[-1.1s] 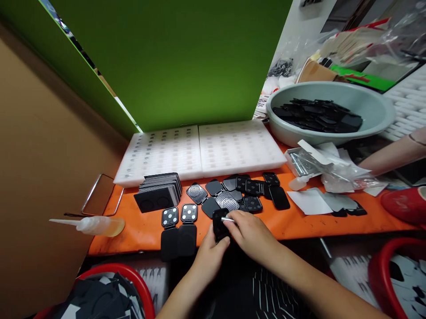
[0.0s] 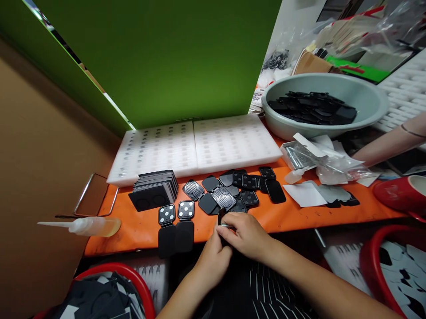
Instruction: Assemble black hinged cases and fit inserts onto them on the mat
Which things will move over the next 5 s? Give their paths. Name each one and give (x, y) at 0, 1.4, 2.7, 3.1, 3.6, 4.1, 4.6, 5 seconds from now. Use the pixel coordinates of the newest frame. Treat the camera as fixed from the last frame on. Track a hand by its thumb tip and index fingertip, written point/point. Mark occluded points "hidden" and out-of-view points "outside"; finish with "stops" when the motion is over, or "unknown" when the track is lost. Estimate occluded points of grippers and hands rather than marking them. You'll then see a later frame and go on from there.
black hinged case: (222, 222) (223, 226) (212, 227) (224, 238) (223, 229) (203, 226) (195, 224) (200, 218)
black hinged case: hidden hidden hidden hidden hidden hidden (206, 193) (226, 187)
silver stack of round magnets: (223, 227) (229, 222) (230, 236) (239, 241) (230, 227) (212, 222) (230, 205) (242, 193)
left hand: (229, 241)/(232, 221) (230, 234)/(230, 219) (217, 222)/(216, 225) (225, 240)/(230, 231) (224, 233)/(228, 218) (205, 227)/(203, 215) (193, 215)/(188, 199) (202, 209)/(201, 194)
right hand: (218, 227)/(223, 233) (227, 211)/(230, 225) (223, 226)/(223, 236) (228, 225)/(233, 236) (228, 215)/(227, 230) (213, 211)/(214, 224) (215, 201)/(216, 195) (233, 198)/(236, 202)

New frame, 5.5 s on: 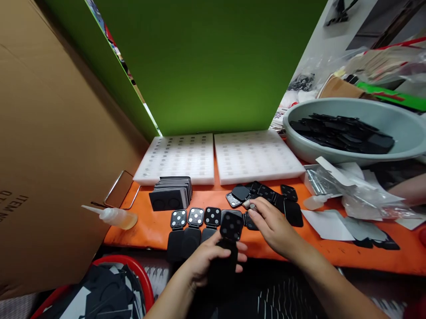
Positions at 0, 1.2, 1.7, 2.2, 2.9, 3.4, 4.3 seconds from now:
black hinged case: (228, 241) (228, 237) (235, 241) (245, 244) (245, 244) (251, 239) (256, 245)
silver stack of round magnets: (250, 206) (249, 225) (294, 245) (270, 235) (271, 239) (266, 246) (316, 268)
left hand: (232, 255)/(238, 237) (234, 248)/(233, 230) (240, 246)/(241, 232) (252, 255)/(251, 236) (253, 254)/(250, 234) (261, 260)/(259, 238) (261, 246)/(261, 229)
right hand: (246, 215)/(237, 211) (239, 226)/(239, 232) (274, 241)/(281, 252) (256, 234)/(254, 233) (262, 237)/(259, 234) (263, 239)/(260, 239) (299, 263)/(309, 271)

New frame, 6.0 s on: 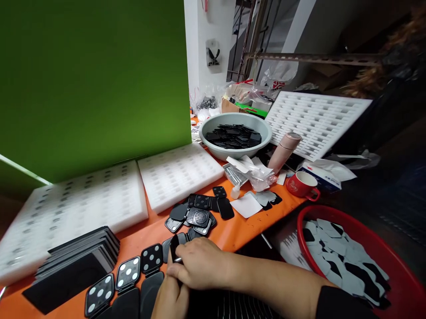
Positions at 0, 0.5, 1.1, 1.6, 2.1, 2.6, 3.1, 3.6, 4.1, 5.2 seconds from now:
black hinged case: (176, 251) (176, 258) (178, 270) (180, 266) (176, 269) (162, 265) (172, 263) (147, 278) (159, 274) (149, 307)
silver stack of round magnets: (178, 260) (180, 247) (189, 243) (188, 250) (183, 250) (175, 248) (180, 252) (167, 250) hidden hidden
left hand: (187, 272)/(186, 262) (182, 265)/(172, 245) (186, 272)/(181, 245) (191, 278)/(186, 247) (187, 273)/(180, 248) (178, 260)/(175, 244) (179, 269)/(181, 246) (159, 252)/(165, 244) (170, 280)/(178, 252) (180, 290)/(185, 270)
right hand: (166, 270)/(178, 262) (180, 244)/(181, 255) (186, 235)/(187, 248) (180, 253)/(185, 260) (175, 253)/(181, 259) (173, 246)/(174, 260) (174, 255)/(176, 262) (163, 247)/(164, 262) (172, 250)/(184, 261) (183, 269)/(192, 280)

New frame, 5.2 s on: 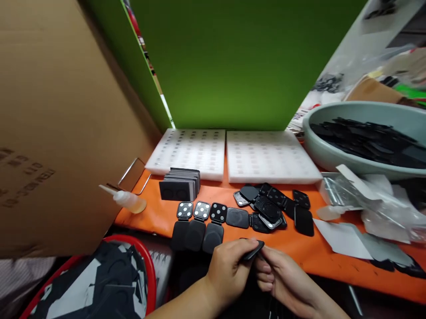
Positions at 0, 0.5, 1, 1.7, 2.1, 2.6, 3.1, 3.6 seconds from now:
black hinged case: (215, 226) (215, 226) (215, 226) (215, 226) (215, 226) (215, 226) (215, 226) (210, 233)
black hinged case: (252, 253) (253, 258) (226, 237) (229, 234) (239, 232) (248, 238) stops
black hinged case: (245, 219) (245, 219) (242, 218) (268, 235) (278, 240) (238, 245) (188, 220) (192, 224)
silver stack of round magnets: hidden hidden hidden hidden hidden (268, 232) (242, 224) hidden
left hand: (252, 256)/(265, 246) (253, 261)/(264, 252) (230, 225)/(228, 219) (230, 221)/(229, 213) (238, 213)/(241, 201) (244, 255)/(250, 239) (197, 216)/(199, 214) (194, 213)/(198, 212)
right hand: (258, 243)/(259, 257) (261, 241)/(264, 262) (246, 227)/(247, 217) (278, 243)/(277, 236) (291, 251)/(288, 241) (271, 243)/(260, 236) (244, 226)/(238, 227) (205, 223)/(206, 206)

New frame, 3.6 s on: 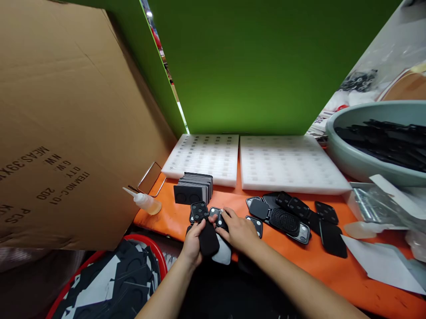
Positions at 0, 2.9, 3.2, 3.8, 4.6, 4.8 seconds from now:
black hinged case: (222, 241) (244, 240) stops
black hinged case: (205, 229) (233, 216) (231, 212) (231, 207) stops
left hand: (207, 219)/(210, 218) (230, 235)/(235, 226) (231, 226)/(233, 214) (245, 232)/(239, 210) stops
right hand: (217, 229)/(219, 212) outside/(304, 285) (251, 219)/(247, 216) (242, 223)/(243, 226) (243, 220)/(241, 219) (241, 222)/(240, 217)

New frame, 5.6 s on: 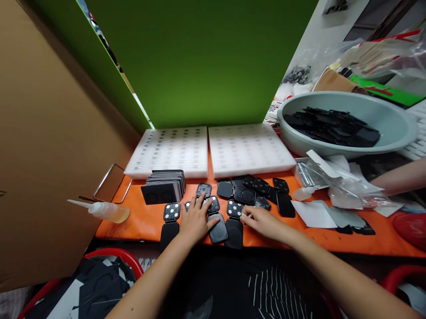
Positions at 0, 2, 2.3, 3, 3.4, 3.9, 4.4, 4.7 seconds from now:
blue electric screwdriver: hidden outside (150, 291) (194, 308) outside outside outside (208, 311)
left hand: (218, 217)/(212, 199) outside outside/(153, 303) outside/(214, 317) (217, 318)/(220, 315) outside outside outside/(218, 311)
right hand: (241, 213)/(243, 218) (149, 310)/(148, 276) (185, 293)/(174, 269) (228, 304)/(228, 293) (214, 271)/(215, 273) (214, 276)/(215, 279) (216, 278)/(216, 281) outside

